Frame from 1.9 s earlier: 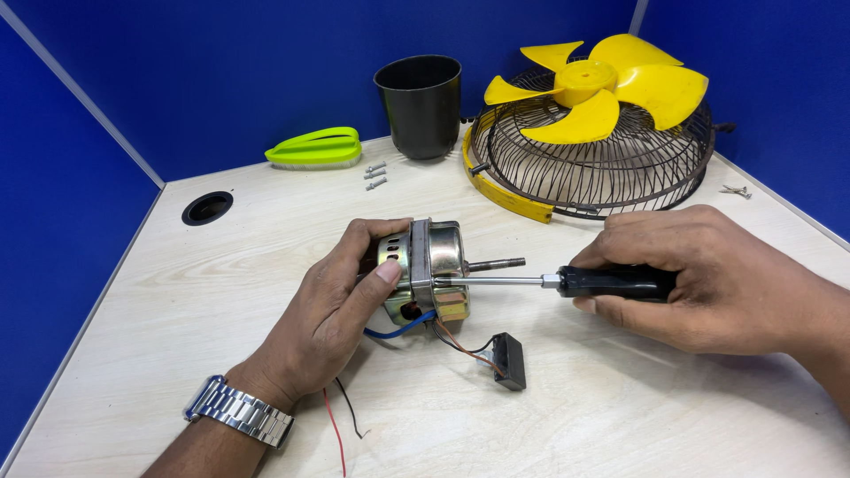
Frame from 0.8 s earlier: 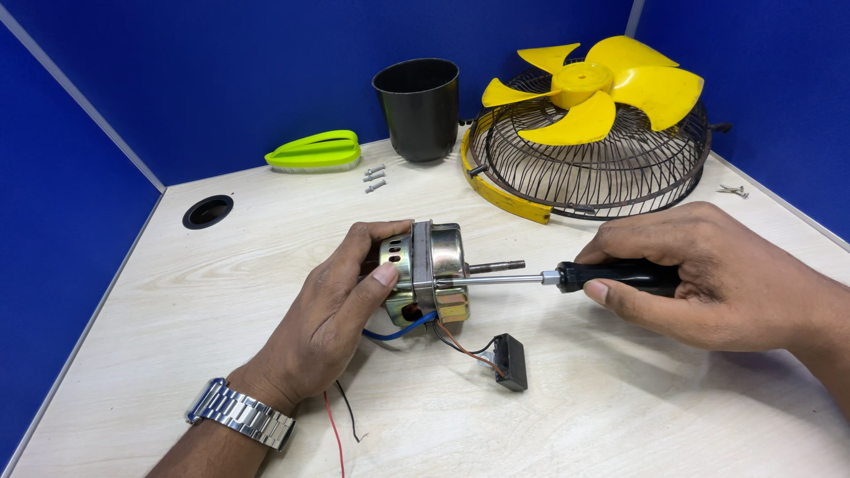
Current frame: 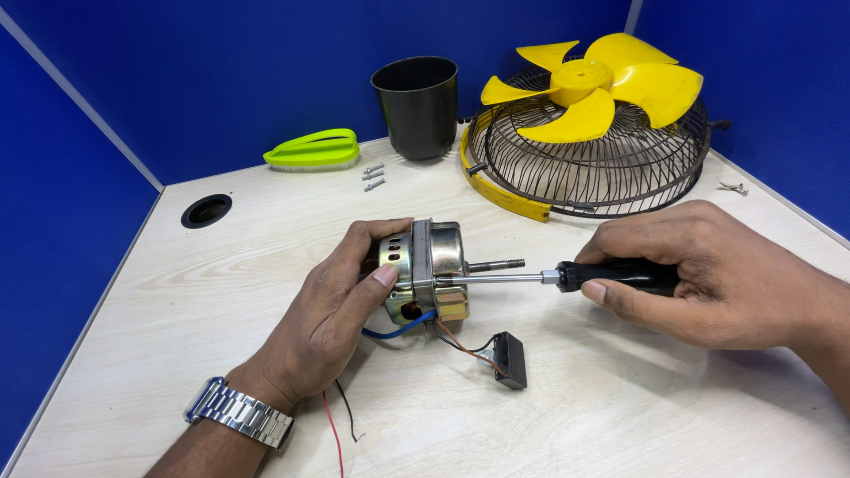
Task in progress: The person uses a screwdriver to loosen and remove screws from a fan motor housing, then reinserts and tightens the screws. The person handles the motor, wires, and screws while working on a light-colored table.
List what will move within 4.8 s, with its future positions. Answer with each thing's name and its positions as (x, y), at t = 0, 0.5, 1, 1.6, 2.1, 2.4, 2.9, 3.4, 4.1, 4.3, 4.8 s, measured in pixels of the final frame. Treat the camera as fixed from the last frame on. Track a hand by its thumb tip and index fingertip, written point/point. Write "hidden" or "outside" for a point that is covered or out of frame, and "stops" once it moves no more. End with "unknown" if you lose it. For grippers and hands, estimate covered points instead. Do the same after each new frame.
metal fan motor with wires and capacitor: (422, 272) (426, 274) (427, 273) (430, 272) (430, 271) (430, 271) (421, 259) (404, 244) (390, 216) stops
black-handled screwdriver: (562, 276) (564, 278) (565, 277) (577, 271) (605, 251) (617, 241) (626, 231) (605, 265) (565, 294) stops
silver housing screw: (438, 283) (442, 283) (443, 282) (451, 279) (457, 273) (467, 267) (498, 244) (473, 292) (453, 323) (454, 318) (446, 309)
left hand: (391, 267)/(411, 232) (378, 263)/(413, 226) (321, 233)/(396, 220) (408, 303)/(404, 224) (407, 301)/(404, 226) (417, 326)/(405, 224) (409, 311)/(395, 218) (397, 291)/(373, 205) (379, 246)/(334, 182) (377, 241)/(350, 196) (475, 329)/(470, 270)
right hand: (586, 296)/(586, 277) (582, 298)/(587, 280) (583, 299)/(590, 280) (594, 298)/(603, 268) (627, 278)/(620, 248) (642, 268)/(638, 241) (662, 261)/(653, 236) (639, 289)/(632, 262) (583, 315)/(583, 296) (589, 312)/(581, 294) (579, 316)/(580, 295)

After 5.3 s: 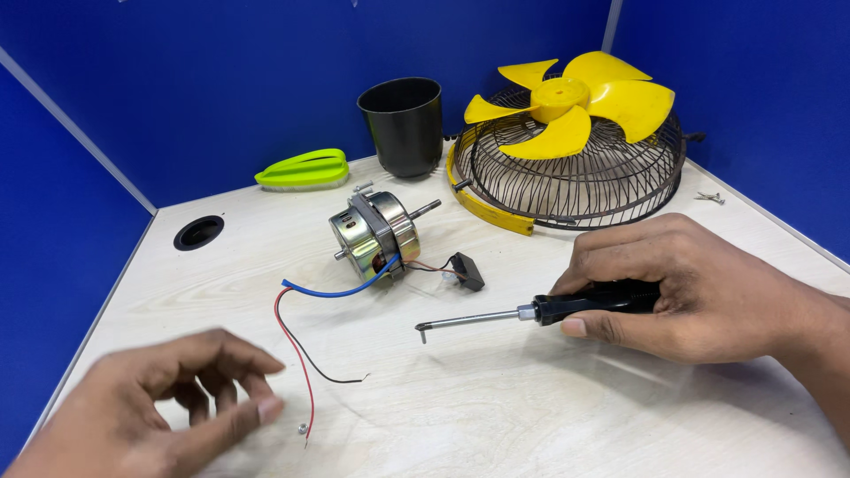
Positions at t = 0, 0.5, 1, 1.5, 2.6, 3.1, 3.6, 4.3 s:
black-handled screwdriver: (539, 311) (544, 312) (541, 309) (538, 301) (535, 268) (533, 272) stops
silver housing screw: (422, 336) (426, 332) (424, 331) (419, 321) (428, 267) (424, 271) (432, 276) (434, 282)
small silver nut: (301, 429) hidden hidden hidden hidden (428, 290) (434, 291) (436, 294)
left hand: (280, 401)/(266, 365) (301, 432)/(295, 420) (285, 412)/(273, 409) (266, 334)/(267, 313) (416, 284)/(420, 274) (414, 287)/(419, 275) (420, 288)/(424, 274) (418, 292)/(427, 276)
right hand: (564, 335)/(567, 313) (567, 339)/(566, 316) (571, 335)/(567, 316) (570, 327)/(561, 302) (571, 298)/(565, 281) (567, 301)/(561, 282) stops

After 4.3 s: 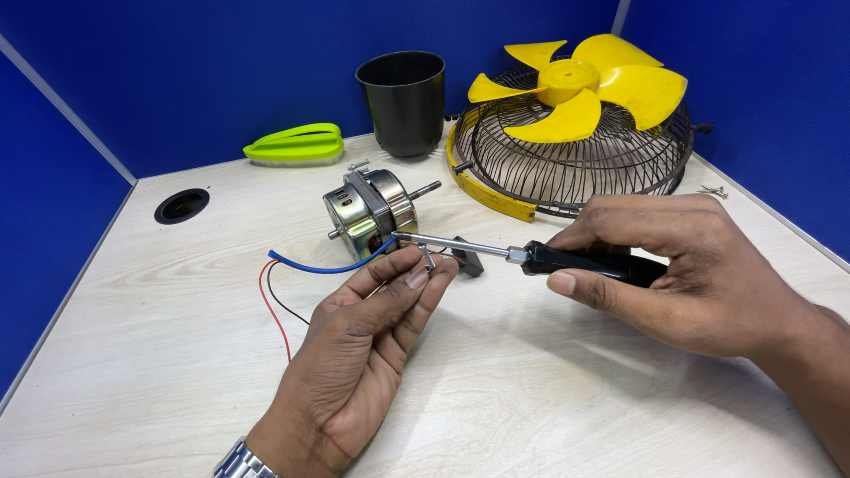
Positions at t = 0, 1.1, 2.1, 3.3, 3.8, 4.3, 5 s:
black-handled screwdriver: (529, 258) (532, 254) (529, 254) (542, 242) (470, 299) (485, 269) (505, 250)
silver housing screw: (428, 259) (425, 255) (428, 258) (401, 252) (437, 273) (441, 285) (449, 279)
left hand: (411, 269)/(420, 253) (409, 265)/(416, 254) (416, 265)/(423, 254) (382, 255)/(376, 236) (410, 268)/(405, 258) (428, 280)/(415, 267) (439, 289)/(423, 264)
right hand: (565, 288)/(557, 266) (566, 285)/(559, 264) (566, 285)/(559, 261) (578, 268)/(560, 257) (448, 326)/(447, 277) (460, 300)/(455, 294) (470, 280)/(475, 310)

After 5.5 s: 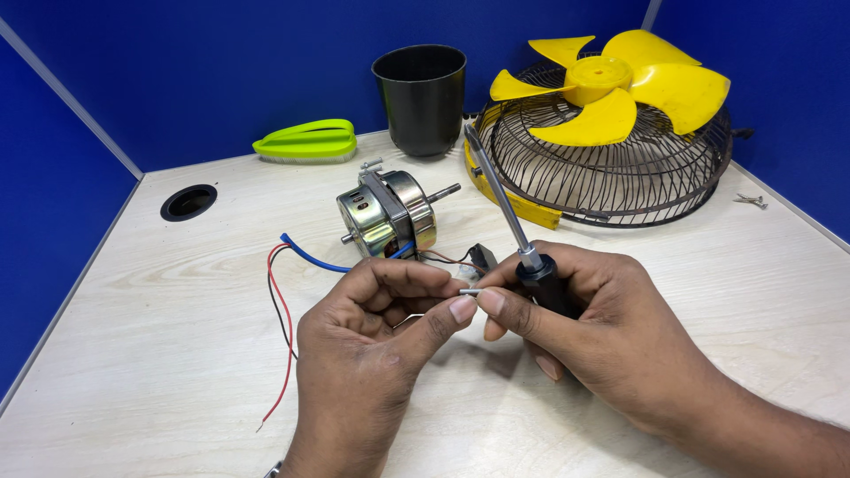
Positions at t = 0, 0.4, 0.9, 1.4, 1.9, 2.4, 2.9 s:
left hand: (461, 309)/(441, 283) (460, 302)/(439, 275) (465, 301)/(444, 273) (468, 316)/(449, 281) (463, 297)/(466, 308) (450, 285)/(460, 287) (463, 297)/(466, 284)
right hand: (494, 302)/(490, 299) (495, 302)/(490, 300) (494, 305)/(493, 308) (498, 294)/(503, 330) (494, 303)/(509, 328) (493, 295)/(507, 323) (496, 297)/(514, 331)

